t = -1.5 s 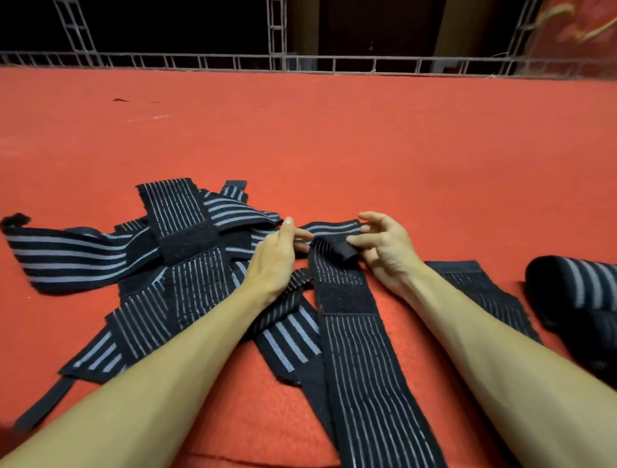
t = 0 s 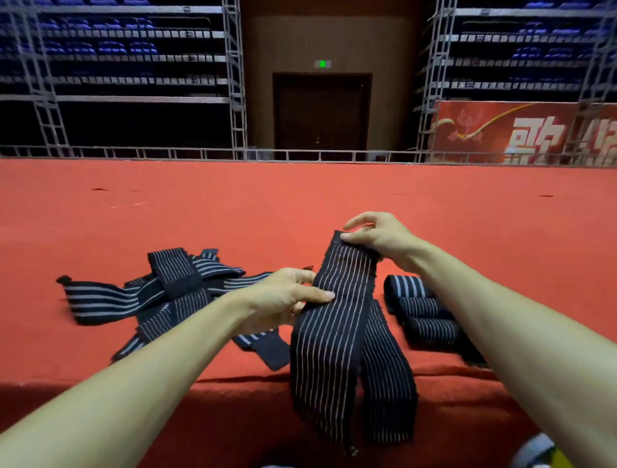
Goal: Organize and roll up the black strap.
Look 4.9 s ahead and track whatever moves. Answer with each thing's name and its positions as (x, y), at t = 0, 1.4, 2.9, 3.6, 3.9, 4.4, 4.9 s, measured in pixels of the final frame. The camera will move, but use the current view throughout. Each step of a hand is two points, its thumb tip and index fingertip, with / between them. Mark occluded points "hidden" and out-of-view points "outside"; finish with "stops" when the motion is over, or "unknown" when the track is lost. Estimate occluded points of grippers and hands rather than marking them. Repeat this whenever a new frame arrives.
black strap with thin stripes: (333, 323) (325, 354) (325, 374) (325, 374) (325, 374) hidden hidden
black strap with thin stripes: (388, 371) (381, 359) (380, 328) (333, 381) (325, 375) (323, 352) (325, 357)
left hand: (337, 298)/(335, 297) (327, 314)/(322, 307) (371, 279)/(372, 280) (316, 282)/(323, 288) (301, 307)/(303, 308) (303, 283)/(305, 286) (304, 289)/(306, 288)
right hand: (340, 238)/(343, 232) (357, 286)/(350, 289) (362, 235)/(358, 243) (326, 283)/(333, 284) (329, 309)/(322, 309) (321, 285)/(321, 285) (321, 291)/(323, 289)

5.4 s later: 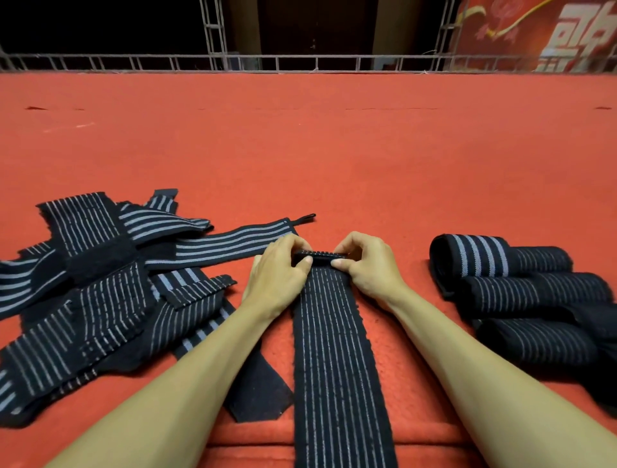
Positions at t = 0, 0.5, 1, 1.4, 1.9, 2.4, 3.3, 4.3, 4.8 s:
black strap with thin stripes: (337, 357) (339, 370) (398, 443) (379, 413) (371, 408) (371, 422) (373, 407) (360, 408) (357, 407)
left hand: (311, 255)/(312, 251) (324, 243)/(326, 253) (373, 245)/(402, 263) (358, 267)/(376, 258) (346, 295)/(350, 287) (338, 302)/(345, 295) (343, 305)/(347, 293) (330, 310)/(340, 295) (345, 311)/(345, 289)
right hand: (331, 262)/(337, 258) (348, 247)/(349, 250) (393, 225)/(403, 238) (384, 238)/(363, 265) (367, 292)/(363, 285) (362, 291)/(357, 304) (361, 305)/(366, 291) (357, 305)/(357, 298) (364, 295)/(356, 300)

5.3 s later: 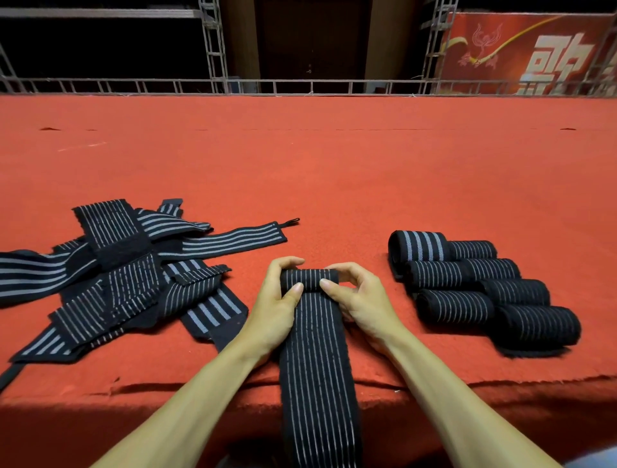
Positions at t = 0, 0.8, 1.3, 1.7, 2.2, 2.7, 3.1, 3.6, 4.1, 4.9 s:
black strap with thin stripes: (317, 352) (318, 343) (318, 344) (322, 334) (321, 329) (317, 313) (315, 302) (320, 292) stops
left hand: (300, 284)/(307, 263) (303, 278)/(304, 266) (306, 292)/(310, 264) (318, 278)/(311, 263) (309, 294)/(316, 270) (311, 275)/(308, 262) (306, 297)/(308, 268) (327, 284)/(311, 257) (312, 283)/(307, 263) (316, 285)/(312, 271)
right hand: (322, 283)/(322, 273) (321, 284)/(321, 265) (320, 263)/(314, 283) (328, 283)/(330, 263) (323, 270)/(320, 272) (319, 292)/(330, 278) (329, 267)/(321, 271) (326, 278)/(328, 265) (323, 277)/(327, 258) (334, 281)/(332, 267)

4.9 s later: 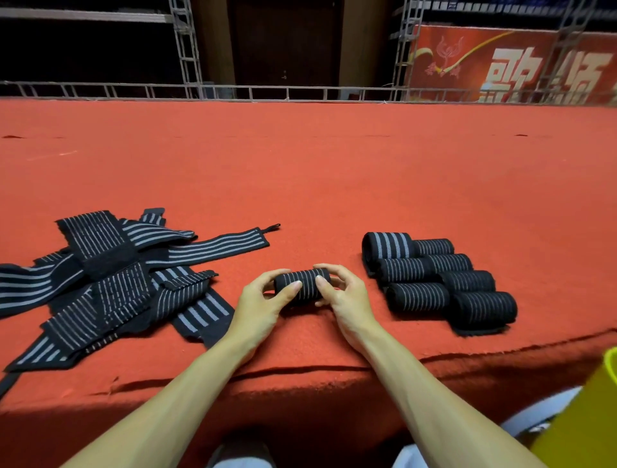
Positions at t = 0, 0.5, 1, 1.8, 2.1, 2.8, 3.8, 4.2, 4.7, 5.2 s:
black strap with thin stripes: (303, 286) (400, 315) (429, 319) (436, 318) stops
black wrap with wide gray stripes: (201, 313) (201, 313) (201, 313) (201, 313) (201, 313) (221, 291) (338, 246) (357, 279) (298, 300) (299, 307)
left hand: (299, 283)/(295, 271) (390, 326)/(389, 303) (418, 323)/(398, 312) (311, 304)/(311, 290) (182, 298)/(183, 291) (142, 314)/(157, 299) (330, 218)/(338, 217) (361, 218)/(360, 198) (297, 264)/(291, 243) (297, 251)/(281, 239)
right hand: (315, 279)/(313, 266) (422, 306)/(418, 294) (451, 315)/(460, 317) (351, 279)/(362, 283) (224, 302)/(235, 292) (248, 291)/(248, 271) (391, 92)/(388, 112) (370, 118)/(358, 145) (317, 215)/(315, 205) (306, 246)/(311, 232)

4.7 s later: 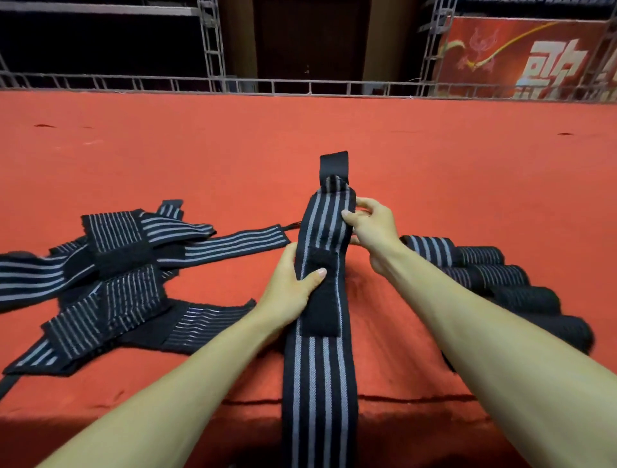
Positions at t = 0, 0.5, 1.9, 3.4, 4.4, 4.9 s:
black wrap with wide gray stripes: (321, 309) (319, 315) (335, 347) stops
black wrap with wide gray stripes: (224, 247) (224, 247) (224, 247) (255, 270) (251, 264) (232, 263)
left hand: (323, 270)/(317, 246) (322, 253)/(303, 240) (240, 294)/(255, 292) (218, 285)/(224, 262) (172, 240)/(174, 254) (150, 231)/(154, 244)
right hand: (346, 215)/(344, 203) (330, 248)/(336, 233) (303, 280)/(300, 274) (328, 227)/(327, 235) (201, 276)/(226, 253) (220, 243)/(243, 237)

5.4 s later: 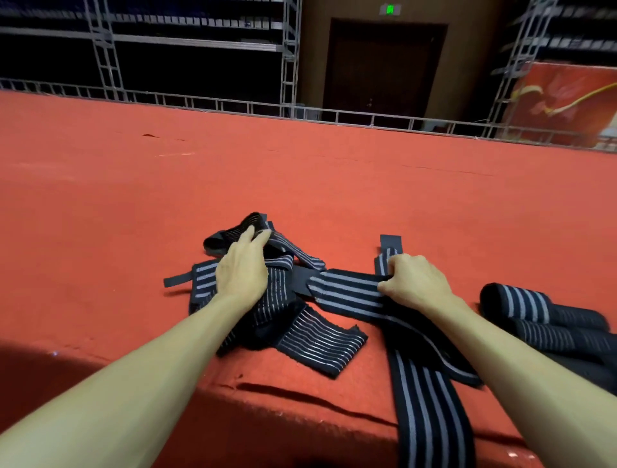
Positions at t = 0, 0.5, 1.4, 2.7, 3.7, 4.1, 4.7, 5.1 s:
black wrap with wide gray stripes: (424, 386) (424, 386) (424, 386) (424, 386) (424, 386) (424, 386) (406, 367) (403, 361)
black wrap with wide gray stripes: (395, 309) (398, 303) (428, 274) (518, 332) (466, 344) (488, 386) (501, 407) (494, 399)
left hand: (249, 259)/(266, 226) (281, 289)/(285, 252) (399, 307)/(401, 262) (492, 293)/(496, 290) (443, 301)/(425, 290) (393, 342)/(377, 326) (412, 376)/(395, 345) (408, 374)/(395, 350)
right hand: (388, 282)/(393, 280) (311, 284)/(327, 278) (427, 176)/(423, 187) (494, 176)/(495, 166) (447, 264)/(449, 258) (457, 322)/(456, 319) (477, 392)/(493, 367) (475, 377)/(478, 358)

